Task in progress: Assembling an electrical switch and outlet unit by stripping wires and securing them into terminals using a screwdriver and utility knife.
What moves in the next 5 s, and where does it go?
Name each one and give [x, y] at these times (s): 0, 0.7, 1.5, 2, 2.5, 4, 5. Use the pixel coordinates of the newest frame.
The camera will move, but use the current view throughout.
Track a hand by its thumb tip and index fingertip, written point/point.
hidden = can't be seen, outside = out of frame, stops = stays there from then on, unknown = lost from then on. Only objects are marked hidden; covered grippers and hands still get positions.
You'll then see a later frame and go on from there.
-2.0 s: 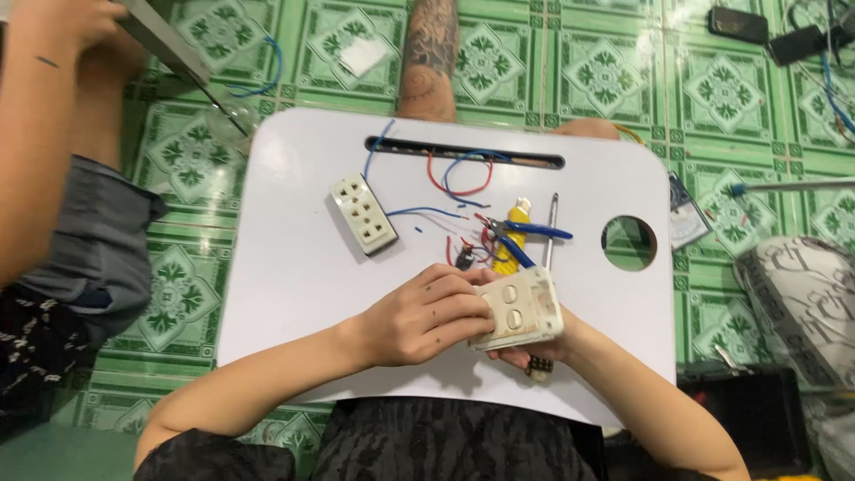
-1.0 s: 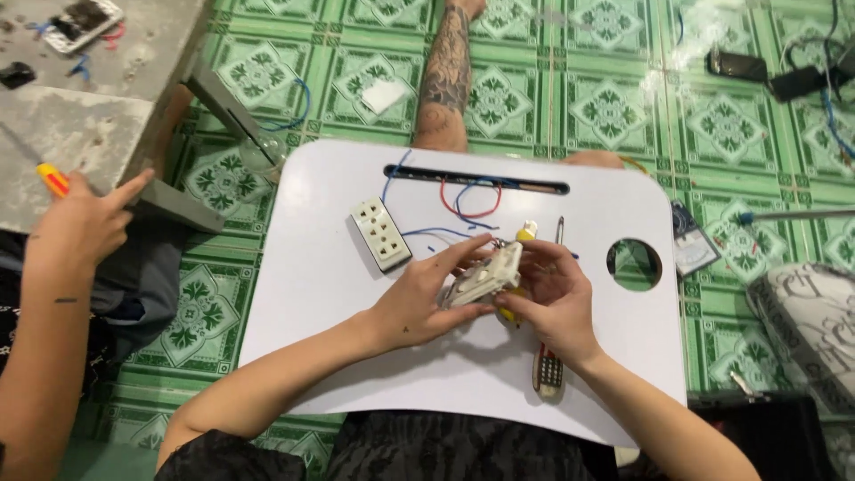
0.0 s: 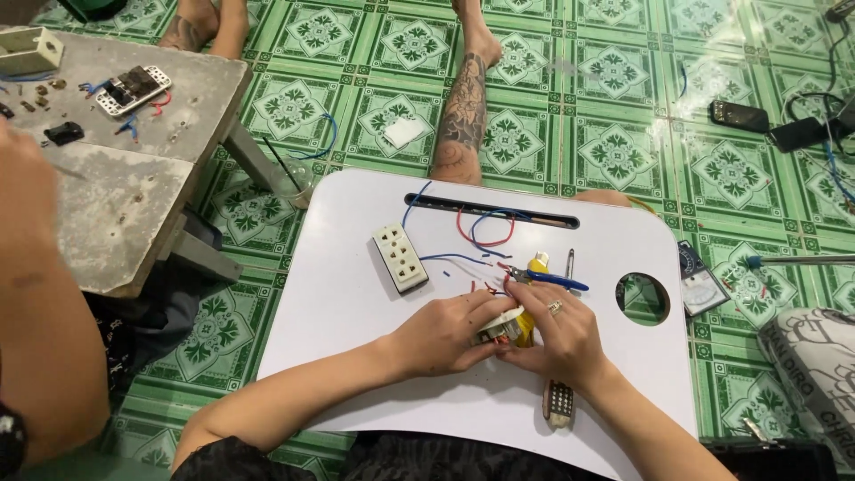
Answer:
white switch plate with modules: [500, 326] [481, 291] [468, 283] [471, 286] [473, 285] [500, 298] [505, 299]
left hand: [505, 348]/[517, 302] [493, 313]/[493, 271] [474, 294]/[484, 245] [473, 291]/[484, 251] [481, 310]/[481, 261] [502, 326]/[506, 270] [496, 310]/[508, 273]
right hand: [485, 339]/[507, 285] [498, 328]/[515, 292] [507, 316]/[505, 296] [500, 328]/[509, 294] [493, 329]/[481, 307] [502, 309]/[507, 293] [512, 310]/[514, 306]

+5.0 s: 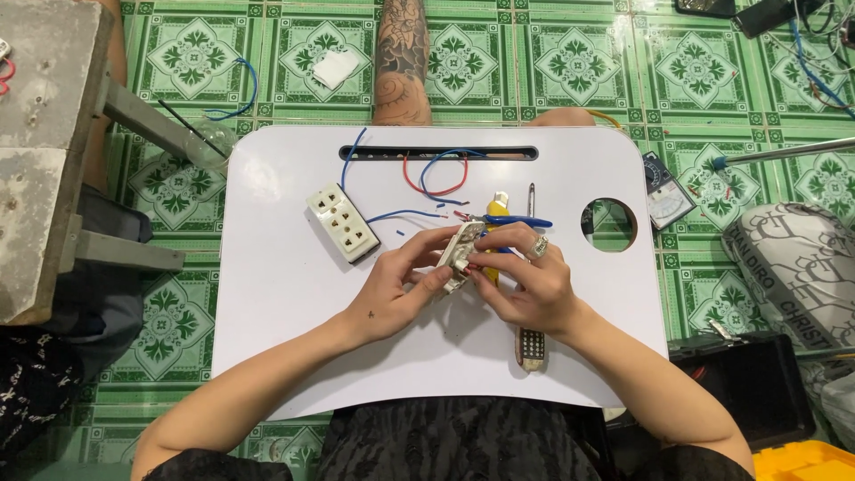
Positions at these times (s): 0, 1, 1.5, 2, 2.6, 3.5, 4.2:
white switch plate with modules: [461, 255] [438, 259] [439, 278] [440, 270] [453, 251] [468, 269] [460, 271]
left hand: [453, 269]/[462, 225] [451, 266]/[449, 225] [453, 283]/[456, 251] [449, 281]/[451, 239] [454, 285]/[432, 204] [440, 273]/[443, 249] [435, 280]/[438, 248]
right hand: [470, 266]/[471, 262] [476, 292]/[456, 257] [463, 291]/[456, 281] [461, 280]/[463, 263] [467, 275]/[476, 238] [457, 302]/[464, 246] [460, 301]/[463, 230]

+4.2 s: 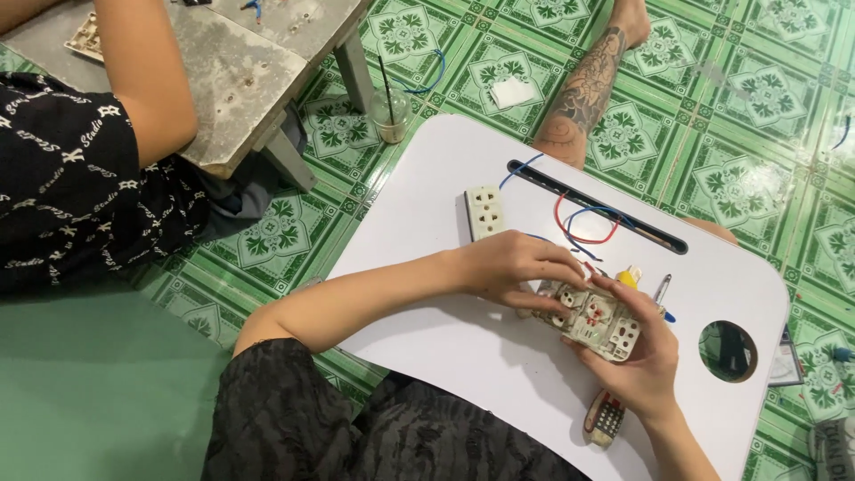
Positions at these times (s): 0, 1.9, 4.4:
white switch plate with modules: [590, 318] [416, 78] [536, 87]
left hand: [562, 313]/[581, 287] [418, 96]/[403, 82] [515, 90]/[515, 94]
right hand: [570, 343]/[614, 284] [832, 475]/outside outside

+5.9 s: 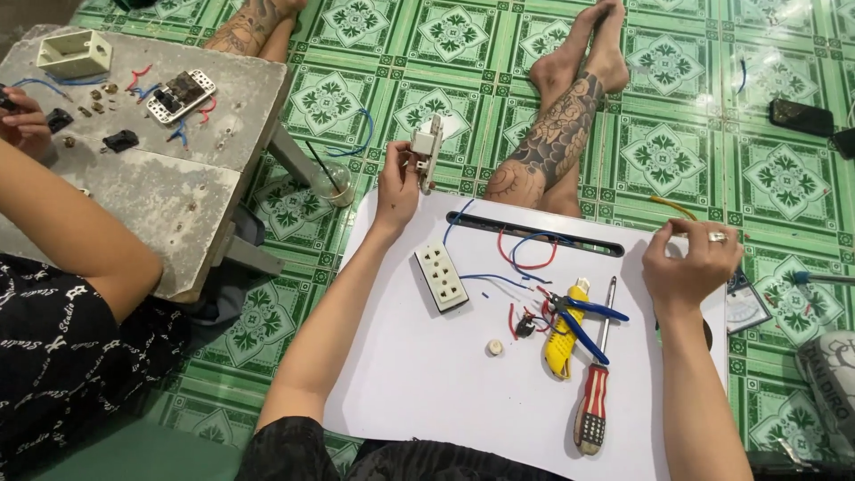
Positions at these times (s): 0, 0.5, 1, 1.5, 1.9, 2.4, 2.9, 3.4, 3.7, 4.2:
white switch plate with modules: [427, 151] [454, 171] [516, 284] [499, 282] [498, 281] [502, 285] [511, 290] [517, 291] stops
blue-handled wire cutters: [578, 318] [578, 318] [578, 318] [611, 299] [665, 285] [646, 285] [654, 284] [655, 272] stops
white lap table: [532, 334] [522, 332] [516, 322] stops
left hand: [414, 156]/[417, 151] [441, 171]/[447, 160] [476, 273]/[524, 251] [488, 279]/[497, 258] [482, 305]/[504, 258] [496, 304]/[502, 264] [487, 307]/[515, 270] [493, 311]/[518, 275] [495, 311]/[517, 274] [495, 309]/[519, 268]
right hand: [674, 227]/[673, 226] [661, 229]/[659, 230] [580, 370]/[612, 350] [646, 321]/[645, 318] [725, 291]/[701, 311] [638, 304]/[679, 289] [669, 310]/[674, 274] [655, 301]/[678, 257] [624, 309]/[622, 306] [579, 346]/[547, 325]

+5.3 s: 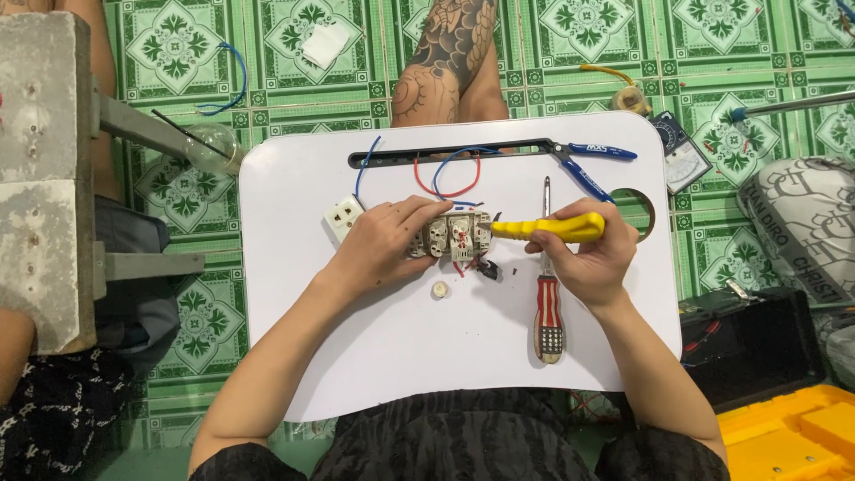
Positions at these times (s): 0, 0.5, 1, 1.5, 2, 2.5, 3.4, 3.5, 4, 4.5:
yellow utility knife: [545, 230] [535, 228] [530, 240] [530, 234] [539, 234] [524, 246] [488, 199] [485, 197] [475, 199] [479, 170]
left hand: [431, 258]/[448, 205] [438, 259]/[453, 208] [438, 262]/[459, 206] [439, 260]/[455, 212] [432, 254]/[442, 200] [431, 256]/[443, 198] [425, 260]/[441, 189] stops
right hand: [533, 231]/[559, 222] [528, 219]/[550, 215] [526, 229]/[554, 226] [525, 219]/[549, 217] [527, 232]/[556, 214] [512, 253]/[534, 241] [470, 214]/[476, 193] [467, 214]/[473, 193] [462, 213]/[462, 194] [464, 174]/[475, 152]

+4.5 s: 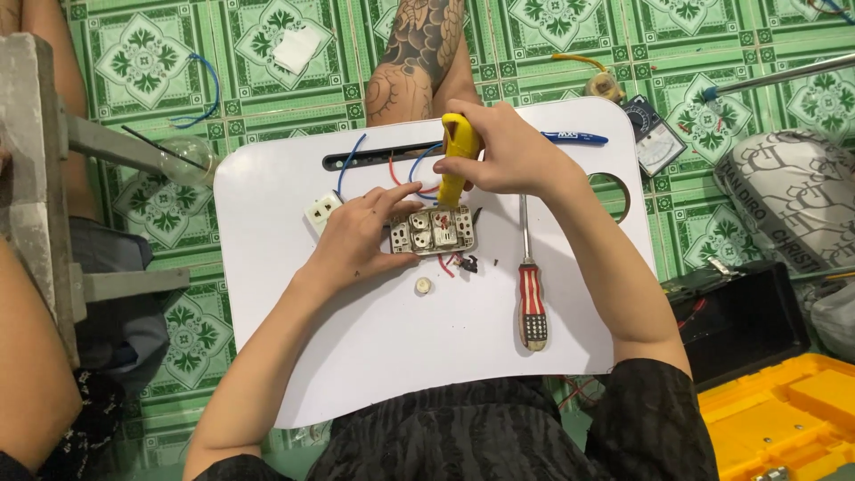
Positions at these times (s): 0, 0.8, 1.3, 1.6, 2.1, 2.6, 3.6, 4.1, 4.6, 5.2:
yellow utility knife: [456, 160] [445, 181] [447, 183] [446, 183] [444, 183] [444, 184] [443, 186] [442, 186] [445, 181] [452, 162]
left hand: [418, 258]/[417, 181] [414, 260]/[414, 189] [413, 261]/[413, 197] [413, 261]/[413, 199] [413, 260]/[415, 205] stops
right hand: [438, 164]/[447, 141] [440, 195]/[434, 165] [441, 198]/[435, 169] [441, 198]/[437, 170] [440, 199]/[436, 172] [439, 201]/[434, 178] [438, 198]/[436, 176] [438, 202]/[437, 178] [437, 197]/[437, 171] [437, 169]/[445, 152]

